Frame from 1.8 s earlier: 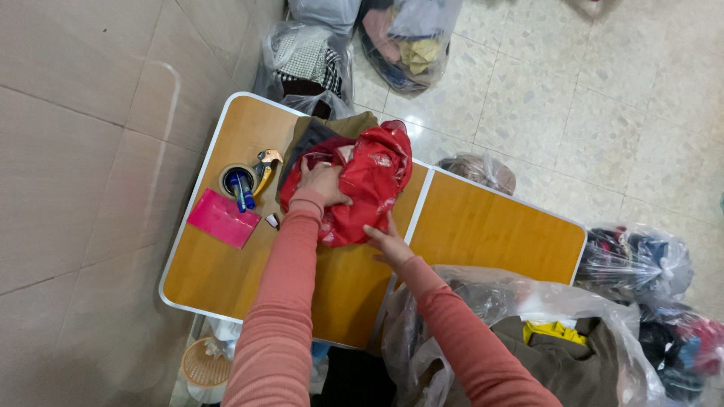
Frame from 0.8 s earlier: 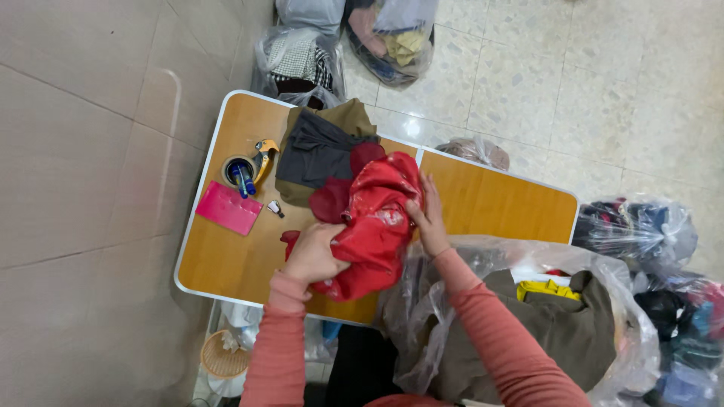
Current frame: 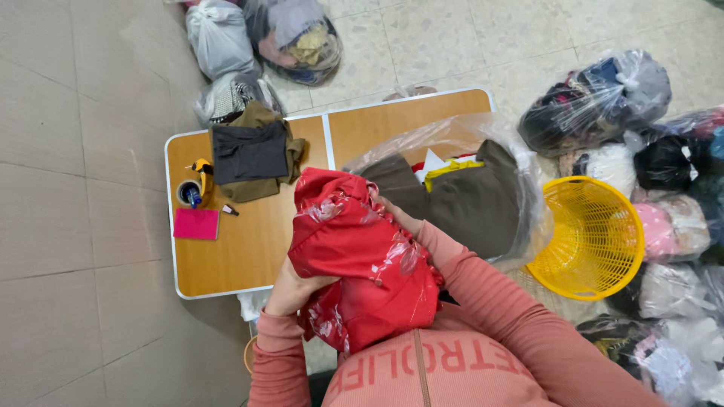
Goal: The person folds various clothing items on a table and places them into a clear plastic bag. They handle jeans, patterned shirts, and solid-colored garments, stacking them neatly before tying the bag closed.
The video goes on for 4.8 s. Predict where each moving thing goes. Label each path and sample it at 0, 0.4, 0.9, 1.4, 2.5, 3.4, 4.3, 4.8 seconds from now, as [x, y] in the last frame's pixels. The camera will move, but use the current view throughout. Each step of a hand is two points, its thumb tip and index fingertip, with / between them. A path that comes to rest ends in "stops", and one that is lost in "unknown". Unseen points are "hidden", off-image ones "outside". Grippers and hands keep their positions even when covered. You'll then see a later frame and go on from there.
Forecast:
red floral garment bundle: [360, 258] [416, 248] [447, 219] [429, 180] [419, 161] [381, 146] [422, 151] [422, 151]
large clear plastic bag of clothes: [452, 192] [452, 192] [426, 202] [417, 209] [413, 196] [416, 199] [434, 201] [434, 201]
left hand: [336, 277]/[322, 234] [392, 243]/[383, 221] [418, 207]/[428, 209] [400, 160]/[410, 162] [415, 163]/[400, 151] [424, 143]/[421, 137] [395, 212]/[391, 179] [406, 258]/[401, 229]
right hand: [394, 240]/[375, 208] [426, 180]/[416, 178] [442, 158]/[433, 122] [433, 117]/[433, 117] [426, 118]/[423, 116] [424, 123]/[422, 122] [410, 223]/[410, 190] [410, 261]/[400, 221]

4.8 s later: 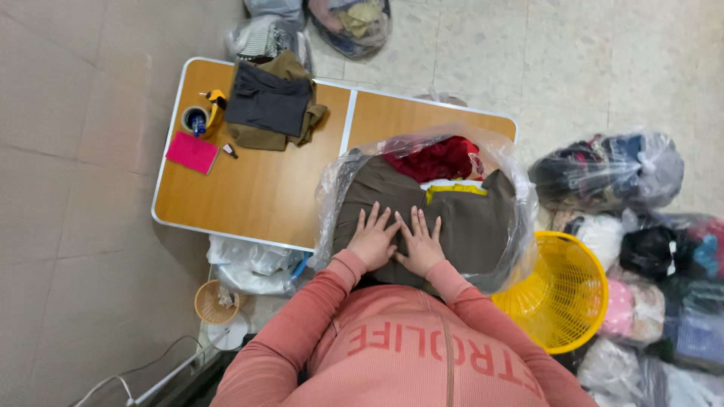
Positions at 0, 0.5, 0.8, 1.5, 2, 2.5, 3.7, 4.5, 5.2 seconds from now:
dark gray folded garment: [269, 101] [269, 101] [269, 101] [269, 101] [278, 100] [297, 130] [295, 140] [386, 185] [388, 210]
olive khaki folded top: [277, 105] [277, 105] [277, 105] [277, 105] [285, 105] [302, 126] stops
left hand: [392, 251]/[398, 222] [387, 267]/[387, 242] [363, 254]/[359, 233] [327, 172]/[318, 153] [319, 131]/[303, 105] [330, 158]/[319, 133] [261, 136]/[257, 134] [345, 185]/[332, 167] [416, 170]/[448, 152]
right hand: [394, 256]/[399, 214] [392, 273]/[392, 233] [380, 274]/[377, 233] [345, 187]/[349, 145] [328, 136]/[328, 99] [332, 137]/[348, 122] [316, 123]/[321, 120] [420, 154]/[416, 150] [419, 218]/[429, 214]

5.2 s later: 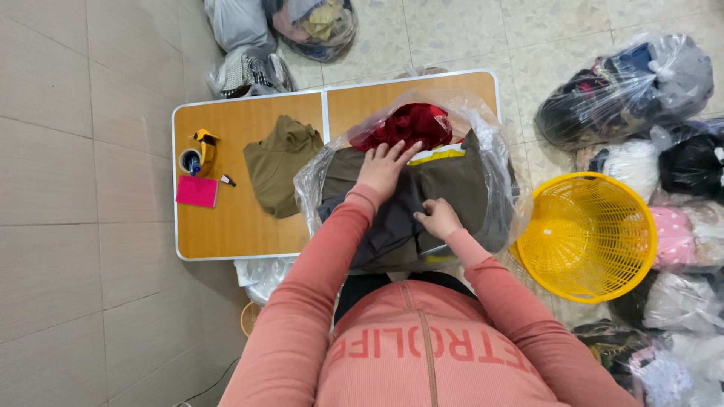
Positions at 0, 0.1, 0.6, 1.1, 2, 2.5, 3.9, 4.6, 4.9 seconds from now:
dark gray folded garment: [382, 215] [386, 214] [369, 165] [364, 184] [356, 188] stops
olive khaki folded top: [282, 164] [282, 164] [282, 164] [282, 164] [282, 164] [282, 164] [269, 167] [266, 181] [272, 177]
left hand: [393, 170]/[417, 143] [402, 164]/[426, 148] [320, 145]/[324, 132] [332, 238]/[335, 224] [362, 221]/[341, 197] [363, 220]/[340, 193] [259, 199]/[252, 205] [242, 193]/[206, 188] [263, 189]/[236, 187]
right hand: [415, 215]/[425, 207] [419, 210]/[425, 203] [402, 156]/[402, 147] [396, 222]/[391, 217] [373, 237]/[366, 202] [374, 241]/[363, 206] [264, 192]/[269, 175] [286, 194]/[309, 199] [280, 193]/[299, 198]

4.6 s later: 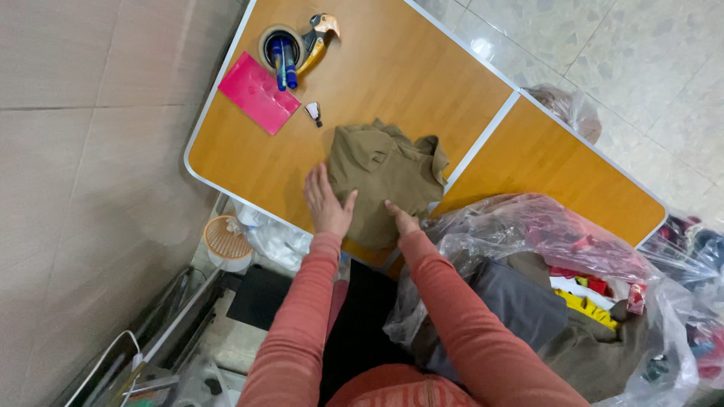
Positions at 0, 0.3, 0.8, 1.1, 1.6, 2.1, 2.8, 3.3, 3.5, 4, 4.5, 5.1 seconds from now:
olive khaki folded top: [382, 181] [388, 174] [392, 204] [482, 280] [618, 406] [583, 346] [590, 350] [564, 337] stops
large clear plastic bag of clothes: [537, 303] [537, 303] [537, 303] [537, 303] [537, 303] [537, 303] [537, 303] [574, 348] [588, 372] [585, 364] outside [553, 353]
left hand: [355, 193]/[319, 164] [373, 186]/[338, 153] [358, 212]/[357, 197] [433, 292]/[431, 263] outside/[592, 396] [571, 353]/[547, 322] outside outside/[602, 400] [544, 398]/outside [608, 388]/[679, 373] [581, 377]/[612, 331] [405, 291]/[382, 276]
right hand: [388, 201]/[400, 208] [385, 199]/[394, 206] [399, 222]/[403, 210] [508, 319]/[491, 284] outside/[611, 394] [620, 398]/[610, 371] [595, 362]/[579, 340] outside outside outside/[704, 400] outside outside

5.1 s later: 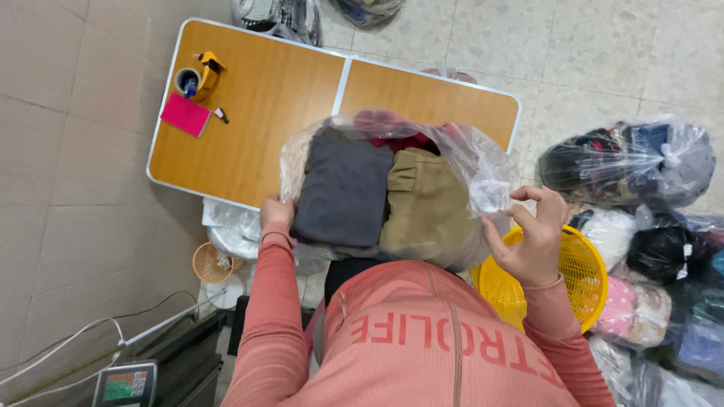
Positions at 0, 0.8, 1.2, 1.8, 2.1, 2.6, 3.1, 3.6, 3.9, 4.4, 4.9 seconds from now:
large clear plastic bag of clothes: [396, 192] [376, 199] [379, 200] [396, 186] [395, 170] [404, 184] [429, 206] [437, 225] [418, 213] [405, 193] [414, 180]
left hand: [289, 196]/[271, 191] [314, 182]/[314, 162] [311, 182]/[309, 168] [299, 184]/[303, 175] [308, 181]/[311, 169] [333, 217]/[334, 177] [344, 225]/[344, 186] [353, 211]/[369, 205] [406, 230]/[436, 223] [394, 244]/[417, 165] [388, 211]/[391, 209]
right hand: [486, 221]/[507, 215] [486, 206]/[487, 206] [425, 216]/[445, 203] [344, 193]/[343, 172] [318, 165]/[313, 144] [432, 246]/[427, 215] [481, 240]/[500, 230] [468, 246]/[477, 237] [422, 266]/[466, 207] [419, 226]/[419, 223] [416, 244]/[469, 180]

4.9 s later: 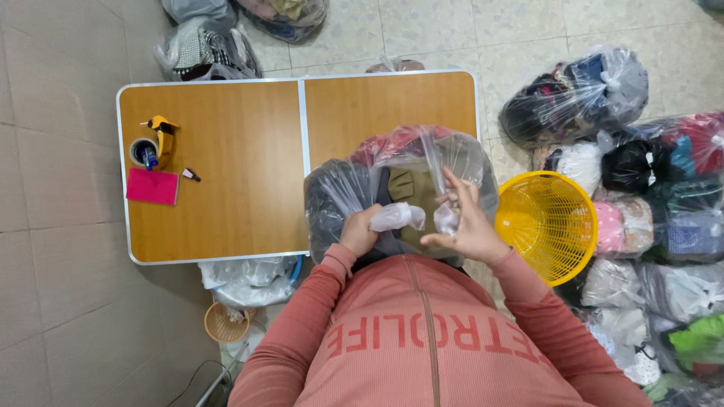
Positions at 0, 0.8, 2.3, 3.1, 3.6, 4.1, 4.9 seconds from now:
large clear plastic bag of clothes: [400, 194] [406, 185] [380, 192] [382, 193] [385, 193] [387, 196] [386, 199]
left hand: [380, 221]/[383, 218] [376, 222]/[375, 219] [388, 203]/[387, 199] [357, 213]/[365, 201] [358, 207]/[364, 190] [386, 219]/[387, 199] [399, 228]/[401, 227]
right hand: [421, 246]/[447, 170] [430, 206]/[420, 192] [391, 201]/[393, 178] [398, 181]/[408, 169] [392, 194]/[395, 182] [388, 213]/[391, 211] [373, 221]/[378, 184]

